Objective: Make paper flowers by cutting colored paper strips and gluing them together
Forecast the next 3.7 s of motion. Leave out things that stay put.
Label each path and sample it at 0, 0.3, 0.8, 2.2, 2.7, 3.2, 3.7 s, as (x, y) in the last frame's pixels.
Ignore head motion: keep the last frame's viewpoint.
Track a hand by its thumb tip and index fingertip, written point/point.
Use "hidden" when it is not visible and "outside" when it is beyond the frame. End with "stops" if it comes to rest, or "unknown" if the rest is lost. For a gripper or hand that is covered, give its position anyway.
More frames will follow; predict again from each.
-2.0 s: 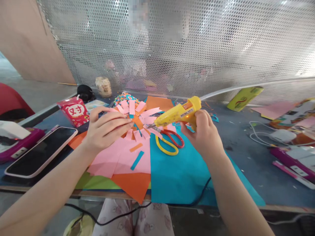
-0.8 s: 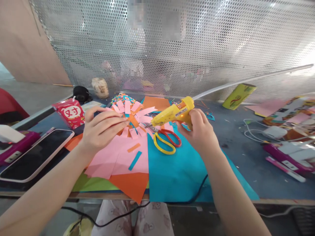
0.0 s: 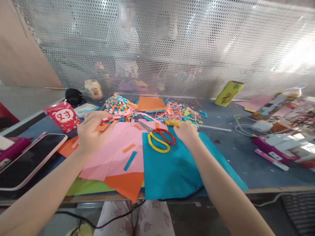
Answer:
paper flower ring with pink tails: (117, 119) (121, 120) (129, 125) (132, 130) stops
left hand: (114, 121)/(113, 119) (118, 122)/(115, 119) (123, 130)/(126, 130) (124, 134)/(130, 133) stops
right hand: (176, 125)/(181, 125) (162, 129)/(155, 122) (153, 136)/(150, 118) (153, 138)/(145, 134) (153, 137)/(149, 133) (159, 131)/(156, 124) (154, 137)/(149, 128)

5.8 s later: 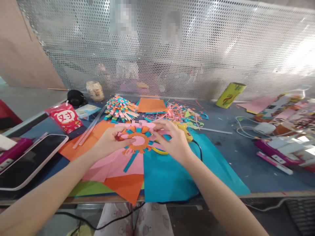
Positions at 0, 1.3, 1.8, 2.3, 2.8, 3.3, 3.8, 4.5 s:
paper flower ring with pink tails: (138, 140) hidden hidden hidden (129, 127) (132, 131) (136, 135) (135, 136)
right hand: (152, 134)/(151, 125) (162, 126)/(157, 119) (164, 126)/(157, 120) (160, 133)/(155, 128) (160, 128)/(154, 129) (167, 131)/(159, 137) (152, 138)/(145, 127) (151, 138)/(147, 137)

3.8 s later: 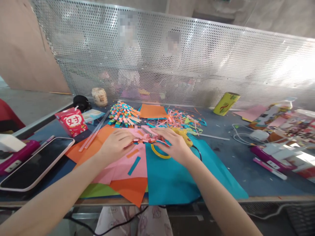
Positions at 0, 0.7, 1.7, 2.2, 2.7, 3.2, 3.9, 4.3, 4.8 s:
paper flower ring with pink tails: (141, 140) (140, 140) (138, 135) (137, 141) (126, 133) (118, 127) (117, 127) (117, 126) (116, 124)
left hand: (135, 141)/(135, 143) (135, 140)/(138, 140) (136, 138)/(129, 141) (135, 139)/(125, 139) unknown
right hand: (156, 142)/(150, 132) (155, 142)/(151, 141) (157, 140)/(154, 141) (179, 122)/(177, 111) (161, 137)/(154, 129) (149, 154)/(142, 152) (143, 151)/(139, 149) (139, 152)/(140, 153) (147, 142)/(146, 143)

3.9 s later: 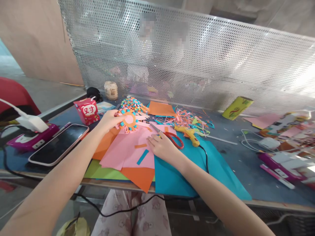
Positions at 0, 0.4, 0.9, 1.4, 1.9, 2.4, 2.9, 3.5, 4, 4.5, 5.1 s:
right hand: (150, 145)/(147, 143) (147, 145)/(147, 147) (155, 137)/(153, 138) (151, 144)/(145, 141) (149, 140)/(146, 140) (147, 140)/(145, 140) (152, 143)/(145, 139) (150, 142)/(147, 144) (151, 142)/(148, 145) (152, 140)/(149, 139) (153, 145)/(148, 143)

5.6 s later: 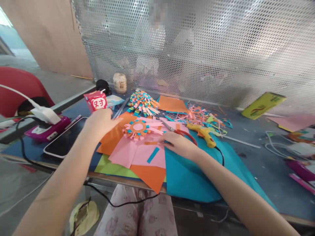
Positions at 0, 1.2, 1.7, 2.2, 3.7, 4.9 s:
left hand: (122, 119)/(111, 119) (94, 130)/(70, 132) (95, 129)/(74, 133) (139, 124)/(128, 120) (160, 140)/(163, 114) (157, 132)/(177, 123)
right hand: (162, 143)/(158, 143) (164, 142)/(157, 137) (161, 143)/(154, 141) (163, 142)/(155, 141) (165, 136)/(167, 127) (169, 130)/(173, 126)

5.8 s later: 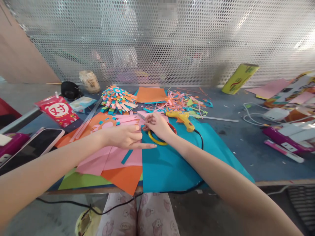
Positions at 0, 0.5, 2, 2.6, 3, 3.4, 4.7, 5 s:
left hand: (136, 136)/(155, 149) (135, 135)/(149, 147) (133, 131)/(127, 102) (127, 120)/(111, 92) (134, 126)/(132, 107) (139, 122)/(135, 100) (143, 119)/(135, 104) (112, 97)/(100, 86)
right hand: (145, 124)/(147, 119) (146, 128)/(141, 125) (137, 126)/(135, 128) (141, 119)/(134, 124) (143, 118)/(134, 126) (146, 113)/(132, 128) (142, 118)/(148, 126) (161, 109)/(161, 102)

